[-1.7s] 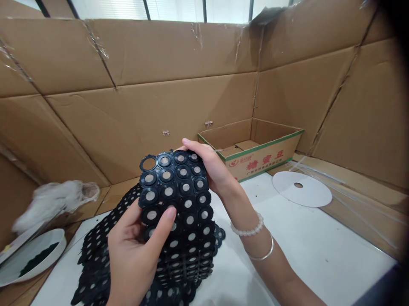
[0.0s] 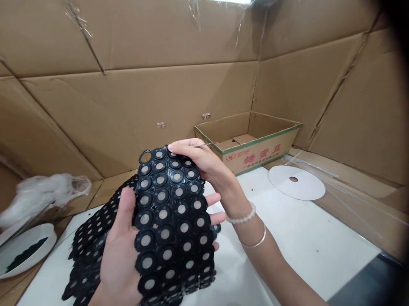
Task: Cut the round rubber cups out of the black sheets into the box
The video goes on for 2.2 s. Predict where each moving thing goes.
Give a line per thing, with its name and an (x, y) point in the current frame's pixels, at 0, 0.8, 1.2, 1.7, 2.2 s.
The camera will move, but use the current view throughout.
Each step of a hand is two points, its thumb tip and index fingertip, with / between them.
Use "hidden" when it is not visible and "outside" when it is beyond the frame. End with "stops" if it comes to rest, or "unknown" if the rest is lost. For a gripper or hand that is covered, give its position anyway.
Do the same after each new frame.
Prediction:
black rubber sheet of round cups: (175, 225) (188, 219) (187, 222) (187, 215) (186, 216)
thin metal blade: (201, 145) (194, 149) (190, 154) (189, 149) (190, 150)
left hand: (135, 187)/(178, 174) (169, 217)/(209, 229) (167, 224)/(211, 237) (165, 224)/(215, 236) (160, 229)/(214, 239)
right hand: (164, 147)/(167, 157) (181, 150)/(189, 158) (179, 160)/(185, 165) (180, 159)/(181, 165) (181, 158)/(181, 165)

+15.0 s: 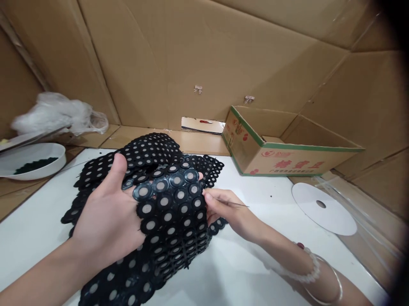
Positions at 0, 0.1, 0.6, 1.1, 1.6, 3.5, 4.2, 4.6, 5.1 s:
black rubber sheet of round cups: (171, 223) (170, 221) (168, 214) (168, 213) (167, 211) (200, 192) stops
thin metal blade: (229, 202) (226, 206) (213, 213) (214, 213) (214, 213) (244, 179) stops
left hand: (128, 156)/(134, 188) (127, 156)/(125, 192) (130, 157)/(161, 161) (132, 161)/(149, 166) (130, 161)/(161, 159) (181, 200)/(187, 169) (178, 201)/(188, 167) (179, 203)/(188, 168) (181, 198)/(195, 172)
right hand: (202, 194)/(205, 215) (199, 200)/(204, 217) (190, 225)/(212, 217) (190, 223)/(213, 217) (188, 225)/(213, 217) (220, 173)/(219, 180) (221, 172)/(220, 177) stops

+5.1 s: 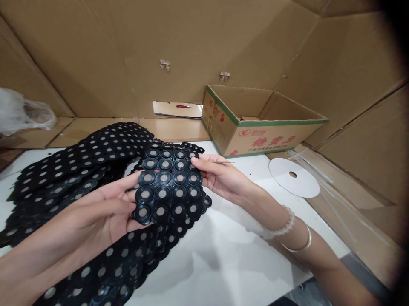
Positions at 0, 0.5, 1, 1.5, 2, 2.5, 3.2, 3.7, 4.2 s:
left hand: (144, 196)/(165, 164) (140, 200)/(154, 161) (139, 200)/(149, 161) (140, 200)/(148, 161) (136, 201)/(149, 161) (138, 198)/(150, 160) (138, 198)/(149, 158) (138, 198)/(150, 161) (137, 201)/(145, 162)
right hand: (190, 160)/(190, 164) (190, 159)/(189, 164) (190, 159)/(190, 165) (189, 159)/(189, 165) (189, 160)/(190, 167) (187, 163)/(190, 169) (184, 167)/(187, 172) (185, 165)/(187, 170) (185, 159)/(185, 170)

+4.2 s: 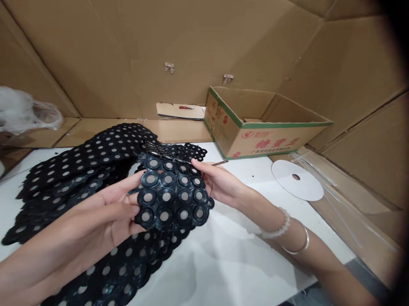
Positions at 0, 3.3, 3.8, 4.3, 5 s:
black rubber sheet of round cups: (174, 190) (187, 191) (189, 191) (187, 189) (170, 191)
thin metal blade: (215, 164) (231, 156) (230, 156) (225, 157) (225, 159)
right hand: (188, 161)/(188, 171) (200, 154)/(208, 156) (202, 152)/(212, 156) (201, 155)/(205, 156) (199, 158)/(205, 159)

